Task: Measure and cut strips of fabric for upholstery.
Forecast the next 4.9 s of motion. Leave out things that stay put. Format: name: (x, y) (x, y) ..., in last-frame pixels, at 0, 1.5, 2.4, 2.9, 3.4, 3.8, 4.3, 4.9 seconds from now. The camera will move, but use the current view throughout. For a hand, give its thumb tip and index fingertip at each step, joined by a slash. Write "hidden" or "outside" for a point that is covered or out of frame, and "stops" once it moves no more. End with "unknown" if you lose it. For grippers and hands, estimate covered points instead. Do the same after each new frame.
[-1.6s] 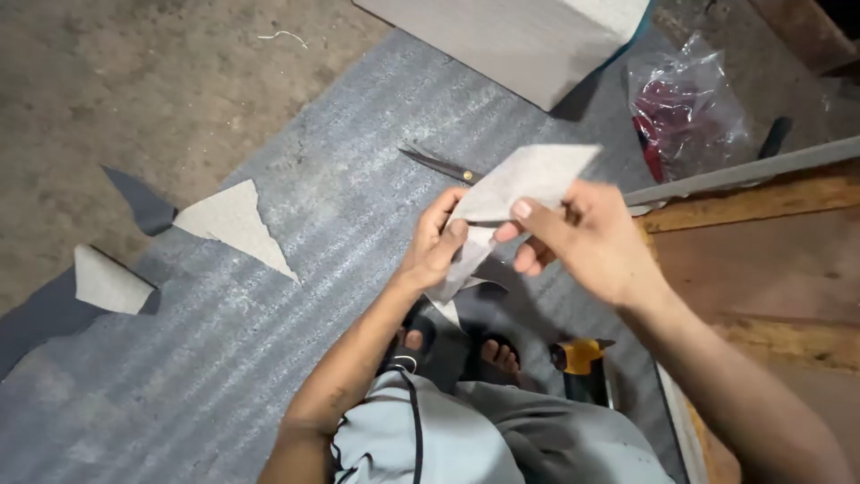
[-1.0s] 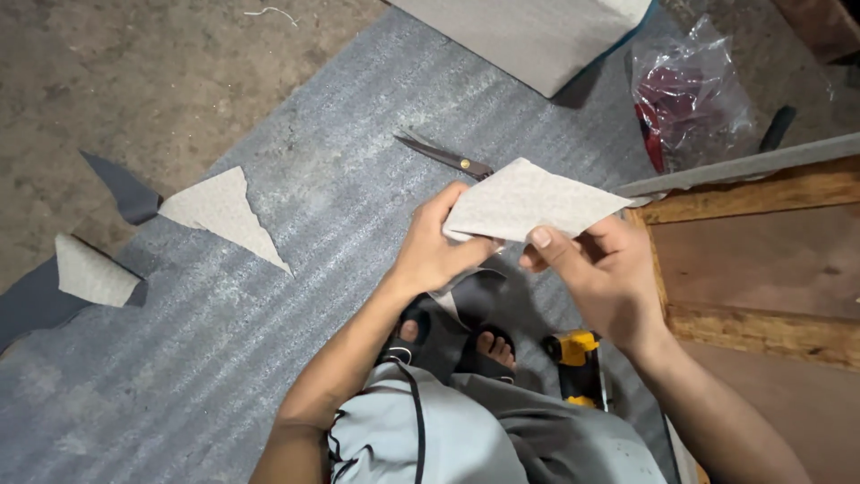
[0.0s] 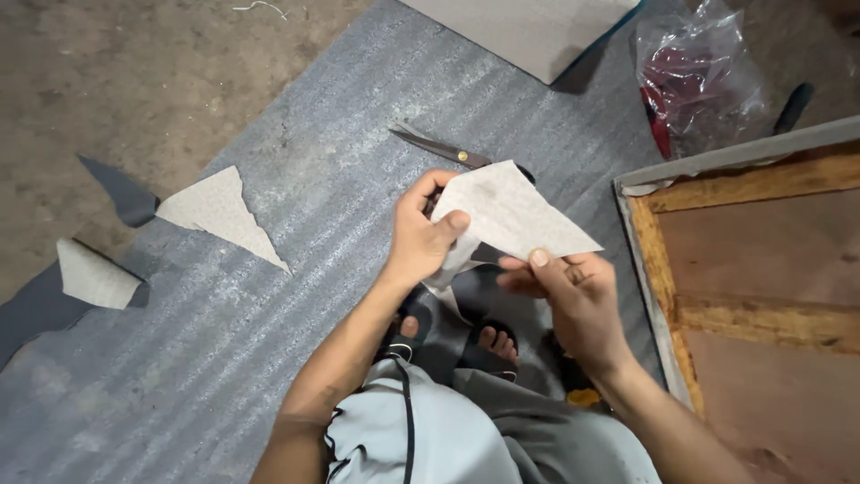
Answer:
wooden bar wrapped in light gray fabric: (465, 226) (456, 210) (468, 228) (506, 255) (457, 258) (454, 262) (461, 266) (442, 280)
yellow pneumatic staple gun: (578, 376) (574, 292) (581, 286) (537, 307) stops
left hand: (469, 217)/(464, 190) (475, 218)/(433, 153) (475, 244)/(451, 173) (516, 288)/(496, 208) (510, 290)/(498, 229) (504, 281)/(489, 241) (470, 310)/(473, 263) (470, 316)/(465, 272)
right hand: (540, 254)/(515, 254) (550, 309)/(552, 295) (559, 295)/(589, 272) (533, 274)/(533, 228) (511, 260)/(514, 247) (498, 254)/(514, 249) (485, 294)/(499, 264) (496, 291)/(490, 310)

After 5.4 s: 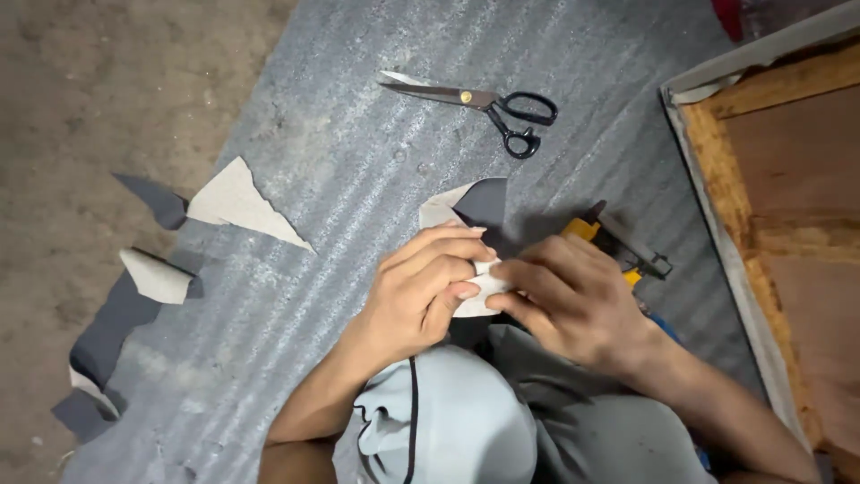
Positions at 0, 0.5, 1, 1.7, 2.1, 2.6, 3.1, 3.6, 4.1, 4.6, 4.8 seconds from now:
wooden bar wrapped in light gray fabric: (464, 266) (455, 255) (452, 257) (449, 254) (452, 254) (423, 250) (396, 246) (394, 247) (401, 247) (388, 240) (387, 239)
yellow pneumatic staple gun: (605, 249) (605, 249) (605, 249) (605, 249) (605, 249) (605, 249) (605, 249) (605, 249) (604, 247) (503, 316) (504, 321)
left hand: (470, 277)/(468, 276) (471, 286)/(480, 259) (467, 298)/(472, 289) (466, 305)/(467, 293) (467, 303)/(460, 298) (434, 287)/(379, 221) (407, 256)/(302, 236) (388, 246)/(329, 243) (413, 253)/(349, 240) (408, 247)/(341, 234) (401, 247)/(338, 237)
right hand: (495, 300)/(509, 272) (505, 293)/(510, 301) (488, 307)/(492, 286) (489, 319)/(486, 311) (472, 311)/(473, 309) (428, 267)/(431, 270) (407, 254)/(405, 261) (465, 255)/(461, 249) (577, 265)/(610, 225) (471, 309)/(451, 275) (472, 316)/(453, 285)

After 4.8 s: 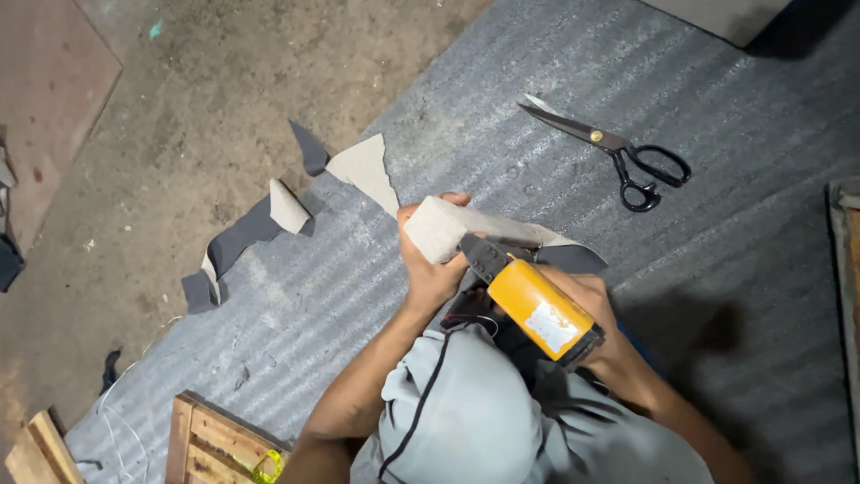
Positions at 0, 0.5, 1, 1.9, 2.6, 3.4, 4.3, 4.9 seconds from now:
wooden bar wrapped in light gray fabric: (474, 226) (475, 227) (475, 218) (471, 227) (505, 178) (535, 200) (608, 212) (565, 160)
yellow pneumatic staple gun: (537, 307) (529, 304) (529, 295) (679, 297) (689, 365) stops
black-handled tailor's scissors: (597, 136) (597, 136) (597, 136) (597, 136) (597, 136) (595, 136) (632, 266) (609, 304)
left hand: (484, 236)/(437, 210) (480, 234)/(435, 208) (484, 227)/(439, 202) (466, 236)/(442, 202) (371, 172)/(377, 156) (462, 242)/(459, 233) (521, 256)/(511, 221) (522, 259)/(526, 223)
right hand: (519, 309)/(512, 277) (516, 306)/(516, 276) (519, 304)/(515, 269) (659, 320)/(696, 281) (638, 203)/(674, 167) (628, 194)/(663, 150) (630, 326)/(632, 328) (617, 387)/(612, 368)

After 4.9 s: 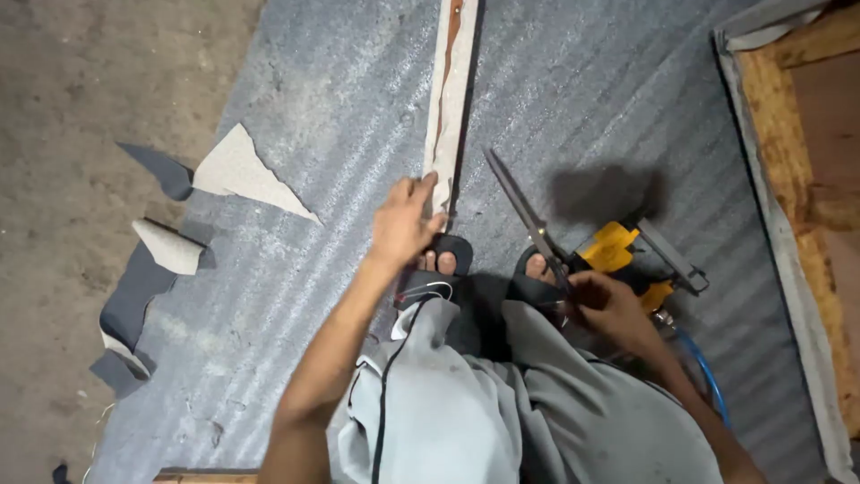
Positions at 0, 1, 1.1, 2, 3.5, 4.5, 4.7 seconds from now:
wooden bar wrapped in light gray fabric: (450, 94) (454, 92) (457, 90) (461, 85) (508, 188) (497, 198) (495, 192)
black-handled tailor's scissors: (542, 234) (538, 232) (517, 223) (565, 152) (592, 146) stops
left hand: (443, 217)/(433, 178) (450, 212)/(453, 204) (450, 221)/(457, 211) (451, 149)/(382, 103) (459, 215)/(496, 159) (507, 195)/(510, 168) (501, 200)/(500, 157)
right hand: (572, 308)/(563, 290) (577, 284)/(590, 238) (559, 277)/(583, 236) (541, 218)/(561, 209) (560, 280)/(686, 175) (647, 235)/(654, 203) (657, 212)/(655, 181)

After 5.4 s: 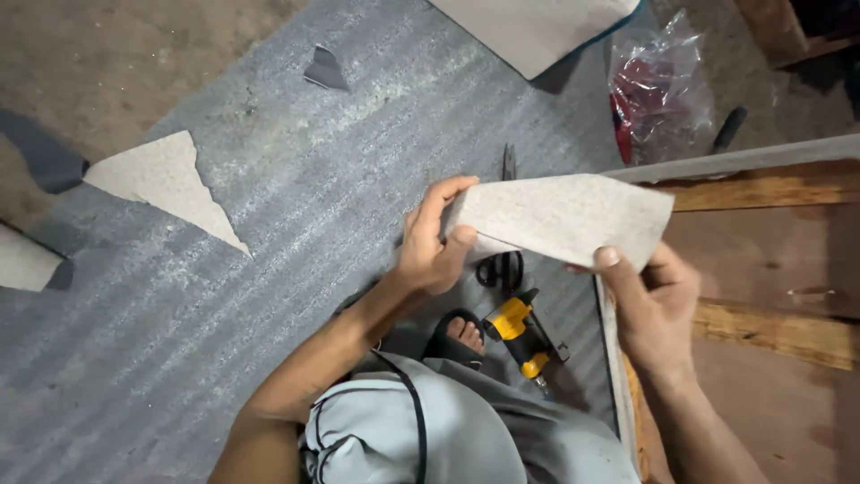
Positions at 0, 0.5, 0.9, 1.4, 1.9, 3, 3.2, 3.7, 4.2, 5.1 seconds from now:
wooden bar wrapped in light gray fabric: (477, 222) (494, 225) (486, 224) (484, 226) (471, 225) (445, 225) (437, 219) (404, 193) (407, 185) (415, 197)
yellow pneumatic staple gun: (521, 335) (521, 335) (521, 335) (521, 335) (521, 335) (521, 335) (521, 335) (525, 329) (524, 314) (500, 242)
left hand: (473, 223)/(463, 175) (520, 246)/(499, 218) (505, 229)/(486, 214) (518, 269)/(491, 193) (480, 214)/(474, 184) (496, 254)/(431, 171) (469, 229)/(424, 169) (416, 195)/(358, 152) (423, 191)/(368, 143) (434, 211)/(387, 152)
right hand: (604, 251)/(591, 238) (634, 257)/(627, 242) (627, 272)/(625, 278) (628, 276)/(612, 273) (578, 286)/(565, 266) (466, 257)/(456, 241) (458, 253)/(450, 236) (502, 329)/(537, 310) (512, 327)/(524, 312) (482, 271)/(479, 241)

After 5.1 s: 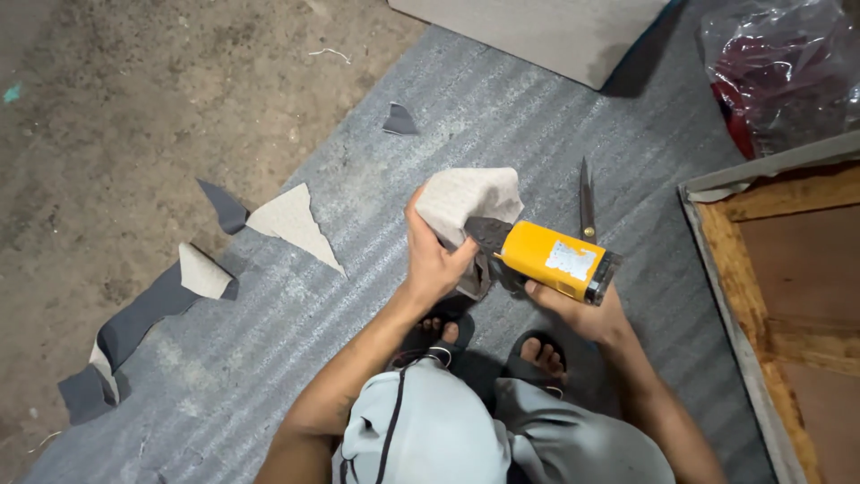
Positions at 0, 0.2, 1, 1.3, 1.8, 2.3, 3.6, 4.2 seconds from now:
wooden bar wrapped in light gray fabric: (461, 219) (460, 217) (506, 269) (493, 272) (487, 260) (483, 259) (438, 244) (444, 252)
yellow pneumatic staple gun: (548, 258) (540, 255) (619, 342) stops
left hand: (477, 231)/(427, 183) (480, 229)/(430, 180) (526, 315)/(514, 245) (528, 308)/(502, 242) (510, 286)/(504, 240) (494, 274)/(479, 236) (433, 257)/(432, 203) (473, 269)/(433, 192)
right hand: (532, 288)/(529, 258) (524, 287)/(527, 258) (555, 280)/(572, 236) (522, 278)/(517, 238) (529, 274)/(522, 264) (532, 303)/(543, 289) (481, 279)/(475, 250) (476, 261)/(472, 256)

